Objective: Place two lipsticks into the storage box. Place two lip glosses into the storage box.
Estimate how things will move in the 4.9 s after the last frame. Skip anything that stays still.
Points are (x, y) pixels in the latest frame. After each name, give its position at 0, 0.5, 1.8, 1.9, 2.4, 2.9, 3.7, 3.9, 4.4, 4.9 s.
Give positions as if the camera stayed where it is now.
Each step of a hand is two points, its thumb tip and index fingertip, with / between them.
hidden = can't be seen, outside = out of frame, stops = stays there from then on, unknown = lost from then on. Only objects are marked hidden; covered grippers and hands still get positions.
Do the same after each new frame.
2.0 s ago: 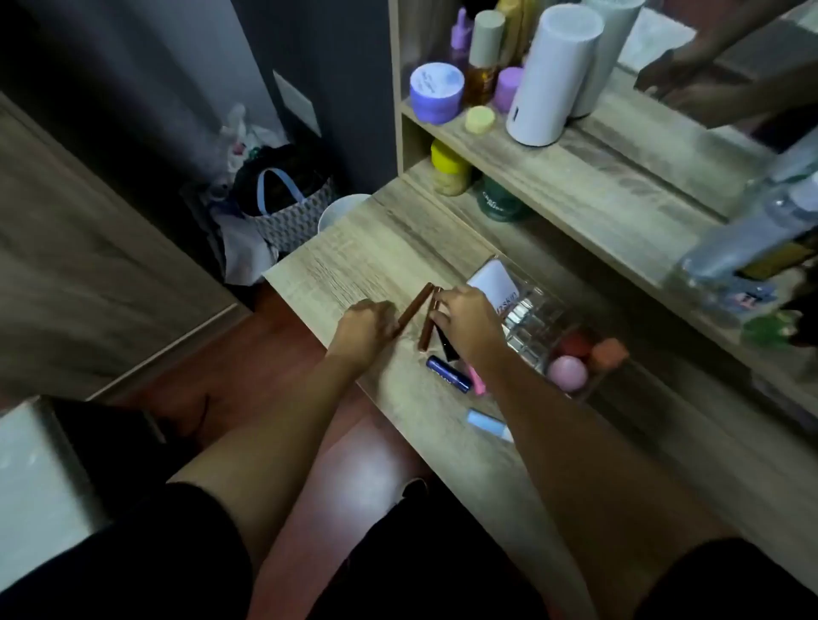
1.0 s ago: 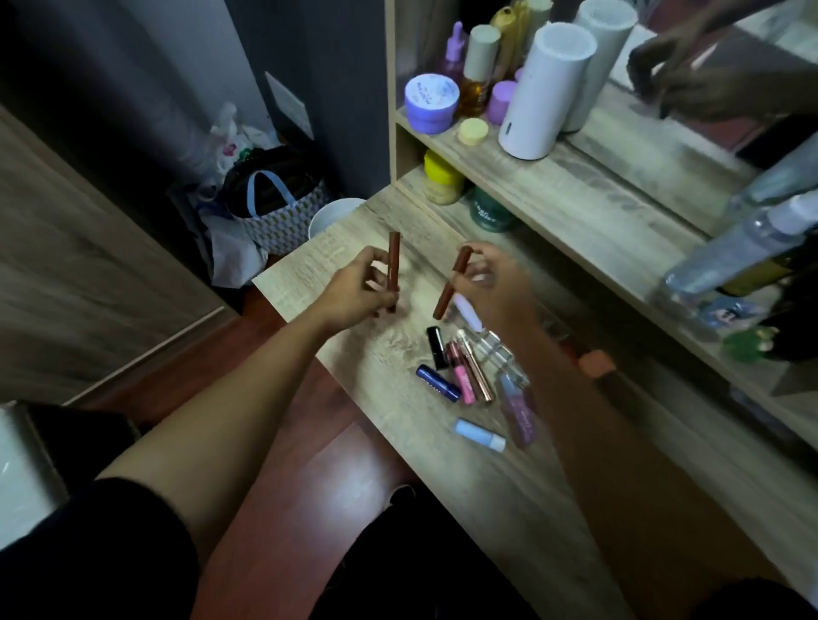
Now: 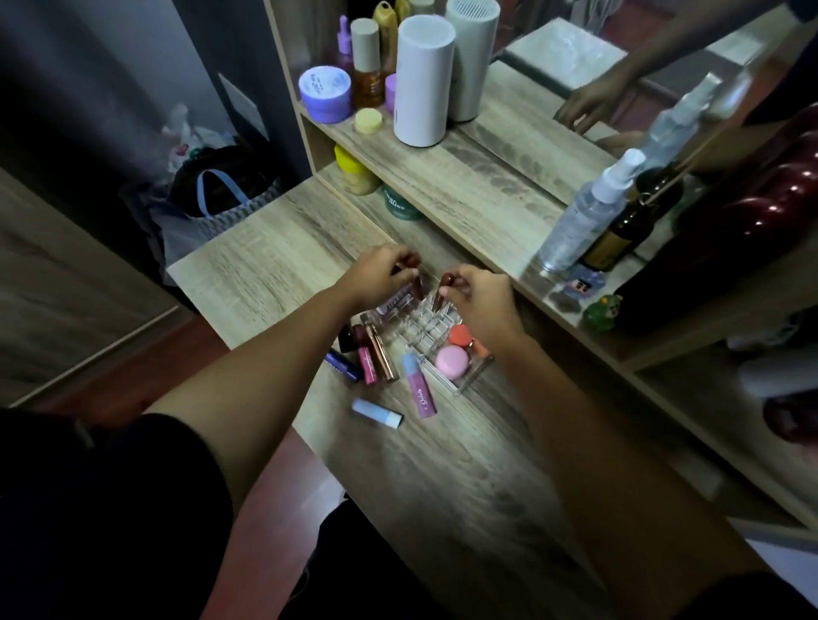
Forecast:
gold tube with silver cap: (378, 349) (378, 349) (378, 349) (378, 349) (396, 359) (376, 288) (398, 280) (404, 282) (409, 285) (411, 292)
pink lip gloss with blue cap: (418, 385) (418, 385) (411, 372) (410, 372) (423, 384) (451, 325) (459, 300) (456, 306) stops
left hand: (415, 271)/(412, 261) (421, 279)/(423, 266) (381, 339)/(363, 329) (384, 340)/(367, 328) (385, 341)/(371, 320) (380, 286)/(381, 284) (407, 290)/(405, 271) (408, 292)/(411, 273) (411, 298)/(411, 274) (362, 305)/(361, 297)
right hand: (445, 292)/(443, 278) (438, 299)/(441, 281) (410, 382)/(419, 374) (410, 381)/(419, 374) (421, 390)/(427, 384) (440, 330)/(456, 316) (447, 303)/(460, 301) (445, 312)/(457, 305) (451, 312)/(458, 307) (411, 355)/(422, 343)

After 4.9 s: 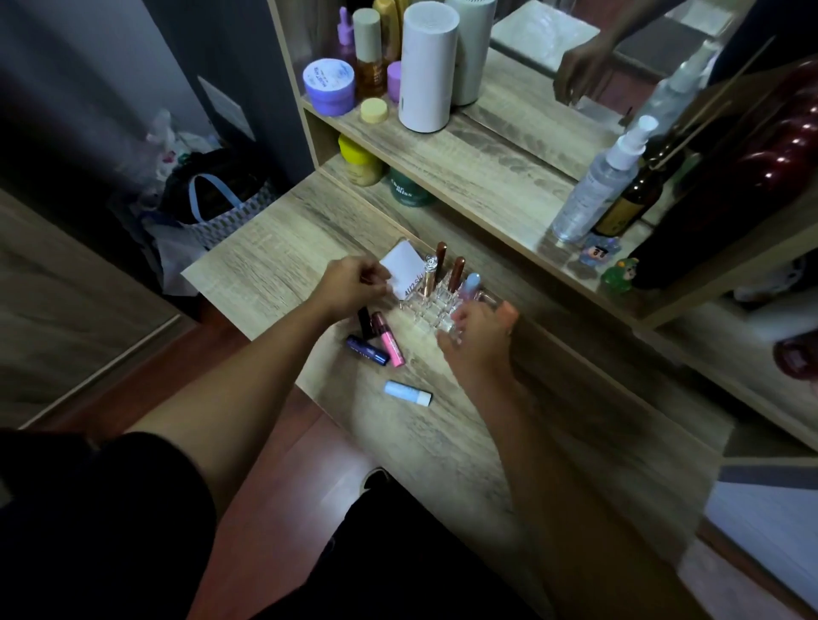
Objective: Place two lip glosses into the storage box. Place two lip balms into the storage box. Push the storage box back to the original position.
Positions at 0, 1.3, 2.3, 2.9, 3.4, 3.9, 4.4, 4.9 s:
black lipstick tube: (366, 323) (366, 304) (409, 293) stops
bright pink lip gloss tube: (387, 340) (394, 319) (442, 280) (435, 289) (442, 284) (443, 290) stops
navy Nivea lip balm: (367, 350) (367, 350) (367, 350) (367, 350) (367, 350) (367, 350) (375, 351) (402, 321)
light blue lip balm: (408, 394) (408, 394) (408, 394) (408, 394) (408, 394) (408, 394) (409, 391) (464, 322)
left hand: (386, 290)/(383, 283) (367, 298)/(362, 288) (409, 304)/(412, 288) (411, 305)/(412, 290) (410, 304)/(413, 285) (359, 323)/(364, 315) (364, 358)/(374, 333) (410, 333)/(403, 324)
right hand: (438, 333)/(447, 321) (403, 346)/(400, 331) (436, 297)/(443, 288) (435, 297)/(442, 292) (442, 292)/(447, 292) (415, 366)/(415, 352) (418, 399)/(411, 378) (453, 331)/(464, 316)

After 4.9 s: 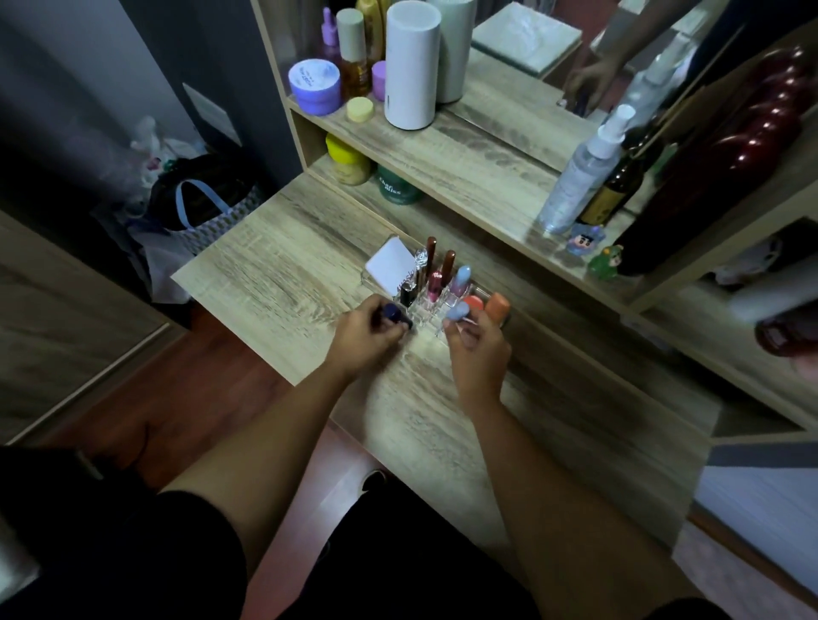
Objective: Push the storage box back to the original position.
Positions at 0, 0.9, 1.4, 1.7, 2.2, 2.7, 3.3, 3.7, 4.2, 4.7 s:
slim brown lipstick: (429, 254) (429, 254) (429, 254) (429, 254) (429, 254) (429, 254) (429, 254) (429, 254) (430, 255) (447, 270)
slim brown lipstick: (447, 267) (447, 267) (447, 267) (447, 267) (447, 267) (447, 267) (447, 267) (447, 267) (447, 267) (464, 282)
gold tube with silver cap: (419, 268) (419, 268) (419, 268) (419, 268) (419, 268) (419, 268) (419, 268) (419, 268) (421, 269) (436, 283)
pink lip gloss with blue cap: (459, 283) (459, 283) (459, 283) (459, 283) (459, 283) (459, 283) (459, 283) (459, 283) (460, 281) (477, 296)
black lipstick tube: (408, 293) (408, 293) (408, 293) (408, 293) (408, 293) (408, 293) (408, 293) (408, 293) (407, 293) (421, 307)
bright pink lip gloss tube: (433, 286) (433, 286) (433, 286) (433, 286) (433, 286) (433, 286) (433, 286) (433, 286) (436, 285) (450, 298)
navy Nivea lip balm: (395, 314) (418, 303) (419, 302) (422, 300) (423, 298) (422, 300) (422, 301) (422, 301) (423, 301) (438, 316)
light blue lip balm: (456, 314) (445, 297) (445, 298) (448, 296) (448, 296) (447, 297) (445, 302) (445, 302) (445, 303) (461, 318)
clear acrylic storage box: (432, 300) (432, 300) (432, 300) (432, 300) (432, 300) (432, 300) (432, 300) (432, 300) (433, 298) (449, 312)
left hand: (404, 327)/(396, 319) (424, 310)/(417, 302) (422, 307)/(416, 296) (421, 306)/(417, 291) (418, 303)/(420, 289) (421, 306)/(415, 294) (405, 304)/(397, 296) (364, 291)/(353, 276) (373, 299)/(376, 275) (382, 316)/(391, 290)
right hand: (446, 324)/(457, 309) (442, 303)/(448, 300) (442, 301)/(447, 301) (446, 304)/(453, 297) (448, 304)/(453, 290) (445, 306)/(452, 292) (442, 328)/(453, 315) (440, 348)/(501, 328) (453, 344)/(497, 324) (470, 361)/(514, 340)

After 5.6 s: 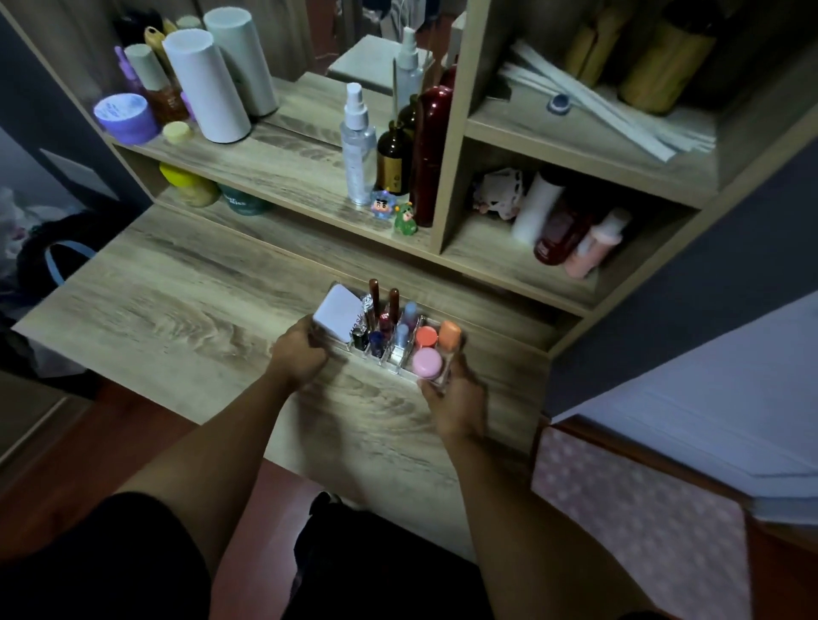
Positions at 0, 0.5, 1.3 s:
slim brown lipstick: (374, 297) (416, 294) (423, 294)
slim brown lipstick: (394, 304) (436, 303) (443, 303)
gold tube with silver cap: (368, 311) (411, 308) (418, 308)
pink lip gloss with blue cap: (409, 316) (451, 314) (458, 313)
black lipstick tube: (359, 337) (400, 334) (406, 335)
bright pink lip gloss tube: (385, 322) (425, 322) (432, 322)
navy Nivea lip balm: (376, 343) (416, 341) (424, 341)
light blue lip balm: (400, 339) (440, 338) (448, 337)
clear acrylic storage box: (387, 337) (427, 336) (435, 334)
left hand: (318, 353)/(325, 322) (356, 349)/(366, 320) (359, 351)/(368, 317)
right hand: (423, 377)/(460, 340) (461, 377)/(490, 344) (468, 380)/(495, 347)

